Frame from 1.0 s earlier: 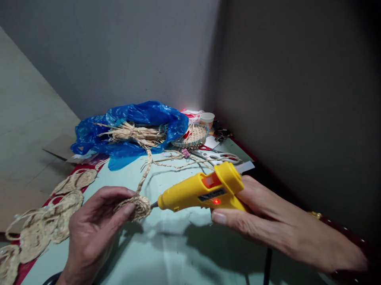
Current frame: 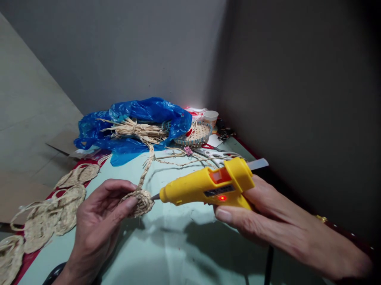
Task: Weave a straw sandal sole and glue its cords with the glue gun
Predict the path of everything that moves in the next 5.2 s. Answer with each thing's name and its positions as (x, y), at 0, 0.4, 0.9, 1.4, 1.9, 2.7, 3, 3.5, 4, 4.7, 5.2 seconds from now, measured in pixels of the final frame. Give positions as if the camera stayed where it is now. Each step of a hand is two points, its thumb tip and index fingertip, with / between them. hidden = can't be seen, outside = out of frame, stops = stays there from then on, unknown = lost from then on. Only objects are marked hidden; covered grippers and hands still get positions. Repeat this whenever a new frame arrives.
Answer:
yellow glue gun: (211, 186) (212, 187) (207, 187) (200, 195) (207, 214) stops
coiled straw sandal sole: (139, 203) (138, 201) (137, 197) (132, 196) (156, 219) (157, 214) (155, 207) (153, 203) (163, 210) (173, 212) (174, 232)
left hand: (136, 194)/(131, 188) (136, 192)/(129, 186) (136, 189)/(131, 182) (135, 186)/(136, 180) (163, 209)/(167, 206) (162, 205)/(164, 199) (159, 200)/(161, 194) (158, 196)/(158, 189) (165, 195)/(168, 184) (148, 188)/(148, 182) (160, 193)/(164, 201)
right hand: (213, 207)/(228, 217) (215, 203)/(229, 218) (212, 202)/(224, 216) (198, 200)/(217, 223) (186, 194)/(177, 192) (189, 206)/(184, 215) (185, 212)/(182, 223) (187, 209)/(171, 207) (178, 197)/(172, 191) (188, 193)/(180, 184) (188, 207)/(179, 203)

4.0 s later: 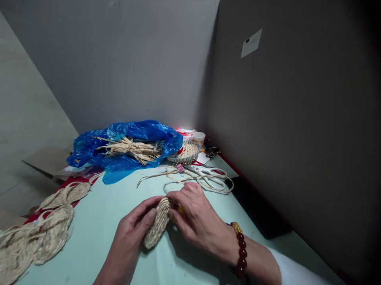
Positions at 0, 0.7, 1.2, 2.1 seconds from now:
coiled straw sandal sole: (158, 222) (167, 225) (167, 243) (174, 217)
left hand: (160, 207)/(162, 198) (145, 201)/(145, 197) (155, 206)/(158, 215) (143, 226)/(147, 233)
right hand: (171, 210)/(166, 204) (180, 205)/(173, 197) (180, 219)/(172, 216) (181, 197)/(179, 196)

